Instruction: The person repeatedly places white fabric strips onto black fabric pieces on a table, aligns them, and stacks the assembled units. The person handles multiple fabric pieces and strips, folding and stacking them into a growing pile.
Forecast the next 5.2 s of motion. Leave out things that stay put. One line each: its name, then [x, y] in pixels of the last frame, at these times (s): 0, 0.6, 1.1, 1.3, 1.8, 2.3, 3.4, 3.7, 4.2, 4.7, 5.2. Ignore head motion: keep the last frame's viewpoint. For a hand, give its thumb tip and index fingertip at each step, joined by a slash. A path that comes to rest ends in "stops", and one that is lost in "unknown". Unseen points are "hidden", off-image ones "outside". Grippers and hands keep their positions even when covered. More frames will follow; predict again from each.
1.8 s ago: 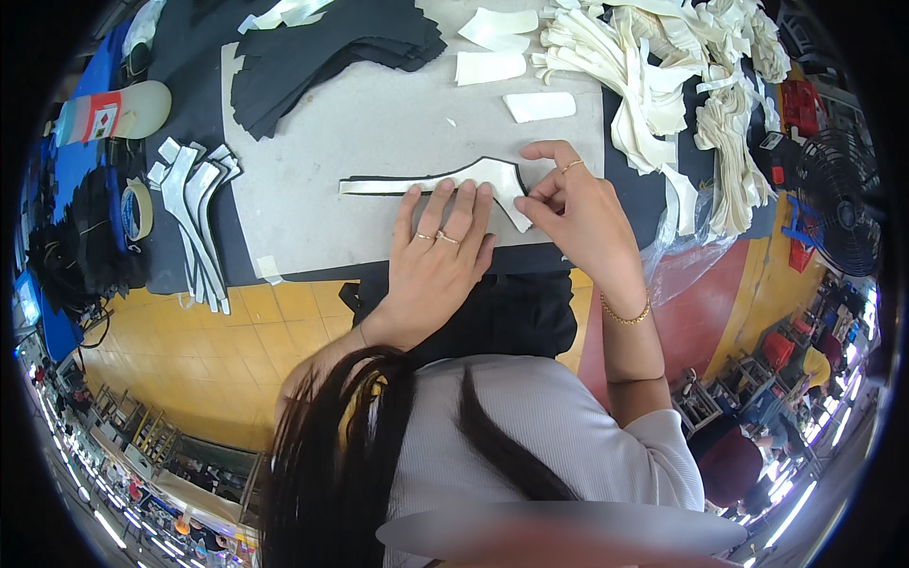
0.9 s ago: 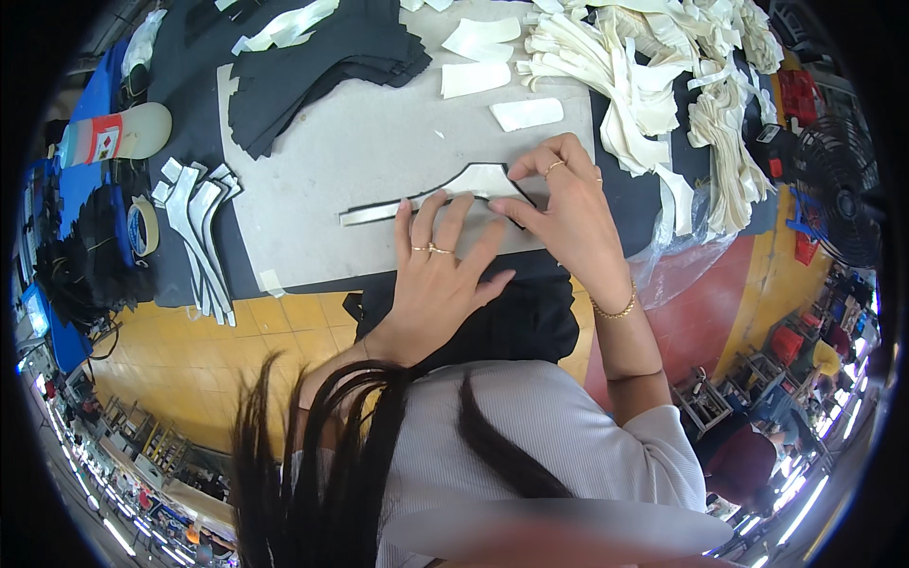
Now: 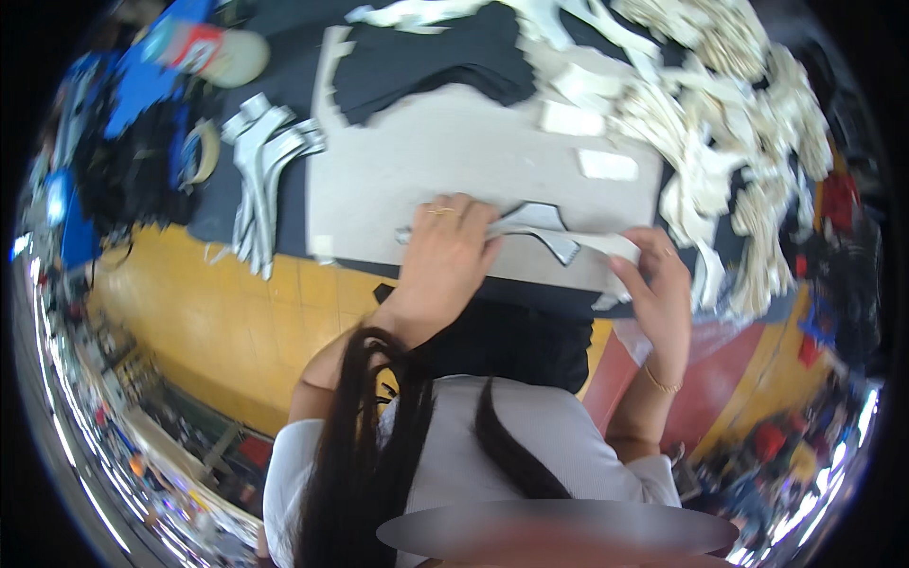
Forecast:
white curved fabric strip: [579, 239] [590, 241] [561, 236] [574, 240] [492, 219] [447, 201] [516, 221] [511, 217] stops
black curved fabric piece: [504, 217] [262, 140] [263, 156] stops
black curved fabric piece: hidden hidden [446, 51] [507, 136] [489, 203] [449, 193] [505, 211] [504, 208] [502, 208] [509, 205] [513, 205]
left hand: [492, 237]/[492, 211] [289, 143]/[266, 123] [456, 79]/[436, 52] [498, 165]/[488, 129] [485, 275]/[481, 229] [458, 268]/[450, 230] [449, 263]/[453, 226] [466, 260]/[471, 211] [505, 269]/[511, 223] [526, 274]/[541, 229] [535, 305]/[574, 260]
right hand: [611, 258]/[624, 244] [615, 252]/[618, 238] [564, 244]/[573, 229] [573, 252]/[579, 246] [499, 221]/[510, 233] [449, 200]/[465, 214] [554, 233]/[563, 231] [555, 230]/[567, 232] [551, 231]/[567, 223] [571, 251]/[583, 233] [593, 263]/[598, 252]

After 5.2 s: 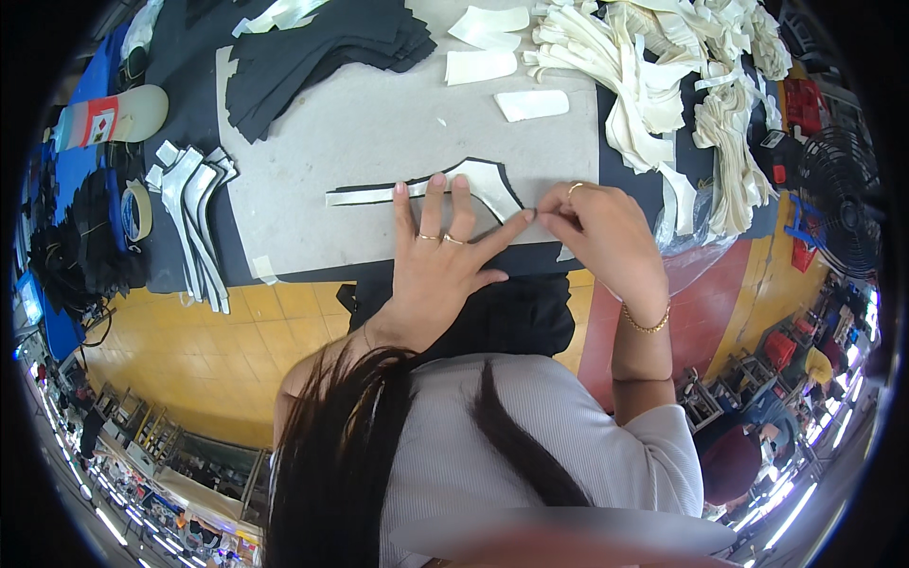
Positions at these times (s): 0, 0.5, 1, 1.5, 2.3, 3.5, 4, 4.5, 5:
white curved fabric strip: [447, 179] [449, 185] [452, 183] [452, 183] [551, 184] [497, 188] [540, 221] [391, 197] [386, 192]
black curved fabric piece: [443, 172] [443, 178] [440, 181] [440, 181] [394, 192] [178, 174] stops
black curved fabric piece: hidden hidden hidden hidden hidden [329, 35] [458, 167] [395, 182] [390, 181]
left hand: [496, 269]/[524, 214] [446, 218]/[436, 180] [432, 204]/[424, 181] [433, 204]/[425, 182] [376, 225]/[373, 196] [334, 50]/[309, 35] [465, 199]/[457, 162] [430, 260]/[389, 209] [431, 260]/[393, 211]
right hand: [545, 213]/[548, 200] [479, 191]/[486, 162] [482, 191]/[493, 160] [482, 191]/[495, 165] [590, 196]/[588, 180] [509, 198]/[511, 180] [522, 218]/[520, 211] [398, 194]/[420, 209] [391, 189]/[414, 203]

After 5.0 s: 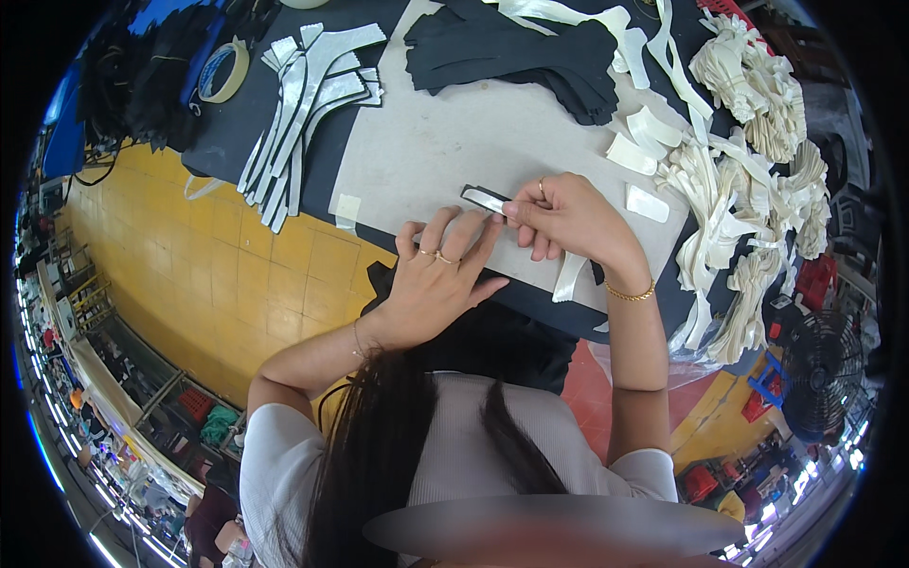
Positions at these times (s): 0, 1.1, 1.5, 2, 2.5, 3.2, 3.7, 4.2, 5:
white curved fabric strip: [498, 206] [552, 226] [548, 222] [554, 219] [550, 220] [554, 223] [573, 248] [612, 256] [618, 261]
black curved fabric piece: [500, 197] [544, 215] [541, 213] [550, 213] [547, 211] [550, 215] [551, 222] [425, 127] [307, 81]
left hand: [495, 281]/[492, 224] [487, 277]/[490, 206] [492, 276]/[505, 216] [555, 280]/[578, 233] [555, 308]/[596, 266] [554, 272]/[570, 228] [535, 233]/[545, 211] [392, 171]/[383, 148] [522, 70]/[518, 46]
right hand: [509, 206]/[515, 228] [592, 245]/[602, 228] [590, 240]/[607, 223] [594, 249]/[612, 231] [608, 278]/[614, 275] [586, 238]/[591, 210] [599, 263]/[610, 253] [622, 274]/[632, 268] [617, 264]/[617, 259]

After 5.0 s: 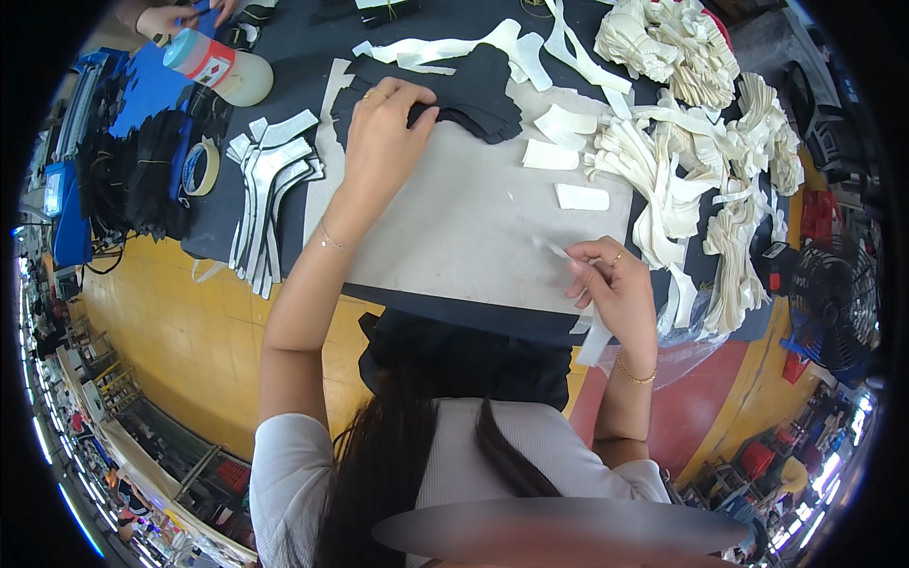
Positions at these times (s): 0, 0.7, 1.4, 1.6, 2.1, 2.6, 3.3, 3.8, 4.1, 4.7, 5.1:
white curved fabric strip: [571, 260] [598, 305] [433, 263] [432, 264] [437, 264] [505, 268] [494, 261] [498, 258] [495, 260] [499, 260] [512, 257]
black curved fabric piece: [440, 95] [505, 244] [430, 254] [430, 253] [433, 253] [493, 258] [487, 254] [492, 252] [493, 253] [495, 253] [503, 252]
left hand: [435, 112]/[426, 92] [503, 290]/[512, 248] [461, 325]/[444, 279] [459, 324]/[445, 280] [454, 324]/[450, 280] [451, 322]/[454, 292] [469, 322]/[465, 270] [515, 321]/[518, 269] [519, 320]/[529, 268] [522, 327]/[564, 290] [506, 283]/[499, 250]
right hand: [571, 263]/[570, 259] [586, 274]/[582, 274] [437, 259]/[455, 270] [439, 259]/[455, 270] [445, 260]/[457, 270] [531, 265]/[537, 261] [536, 260]/[549, 239] [547, 279]/[561, 255] [555, 281]/[565, 268] [534, 248]/[568, 228] [573, 242]/[590, 239]

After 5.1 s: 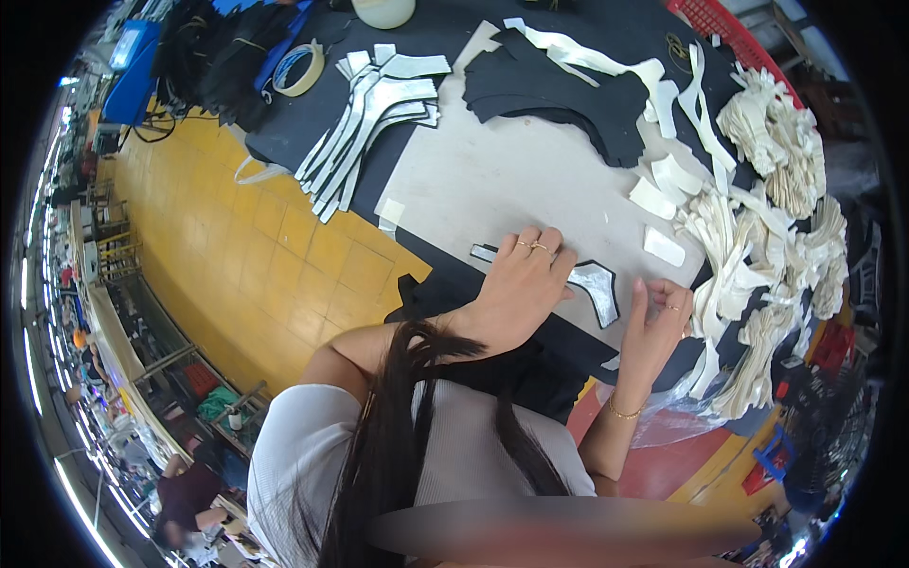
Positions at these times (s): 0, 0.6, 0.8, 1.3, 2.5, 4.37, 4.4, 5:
black curved fabric piece: [574, 267] [368, 100] hidden hidden hidden hidden hidden hidden
stack of black-and-white fabric pieces: [366, 121] [366, 121] [371, 105] [369, 111] [520, 253] [541, 278] [545, 278] [563, 269]
left hand: [564, 297]/[572, 264] [391, 125]/[340, 95] [387, 138]/[337, 104] [379, 143]/[344, 122] [528, 275]/[511, 234] [535, 322]/[553, 297] [537, 320]/[557, 295] [559, 303]/[572, 233]
right hand: [637, 283]/[652, 286] [619, 280]/[630, 283] [616, 283]/[628, 284] [591, 283]/[602, 278] [553, 291]/[566, 270] [574, 291]/[618, 227] [578, 287]/[636, 219] [554, 333]/[633, 210]

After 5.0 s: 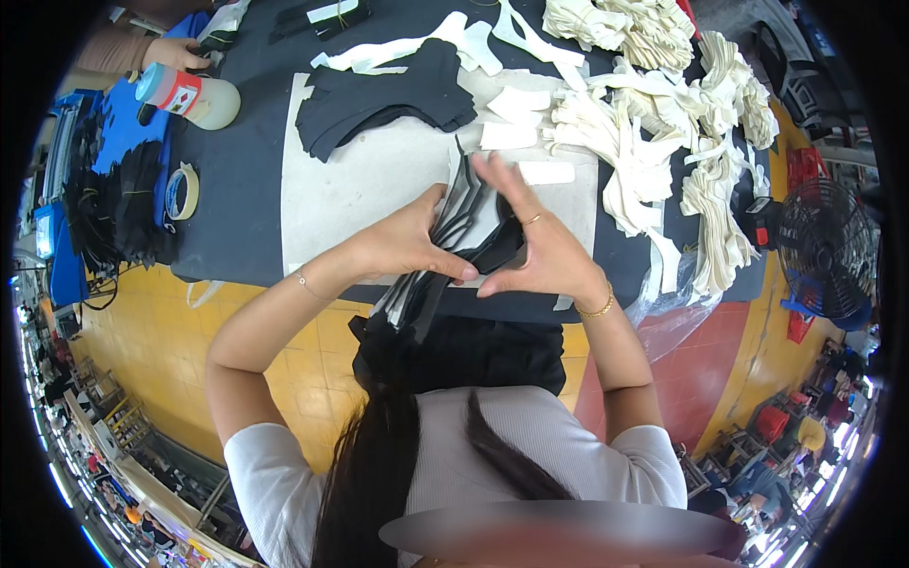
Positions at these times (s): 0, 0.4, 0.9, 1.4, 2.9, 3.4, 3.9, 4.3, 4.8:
stack of black-and-white fabric pieces: [454, 246] [461, 248] [435, 249] [437, 246] [447, 259] [452, 218] [453, 227] [445, 233] [442, 224]
left hand: [470, 277]/[461, 208] [461, 292]/[479, 218] [443, 280]/[470, 233] [463, 279]/[472, 250] [469, 283]/[458, 178] [448, 260]/[448, 180] [449, 253]/[457, 200] [450, 255]/[449, 193] [441, 252]/[451, 198]
right hand: [478, 306]/[486, 158] [470, 290]/[520, 153] [478, 306]/[540, 156] [455, 283]/[470, 182] [482, 262]/[473, 184] [465, 262]/[492, 173] [464, 271]/[473, 182] [444, 285]/[469, 178] [648, 220]/[664, 210]

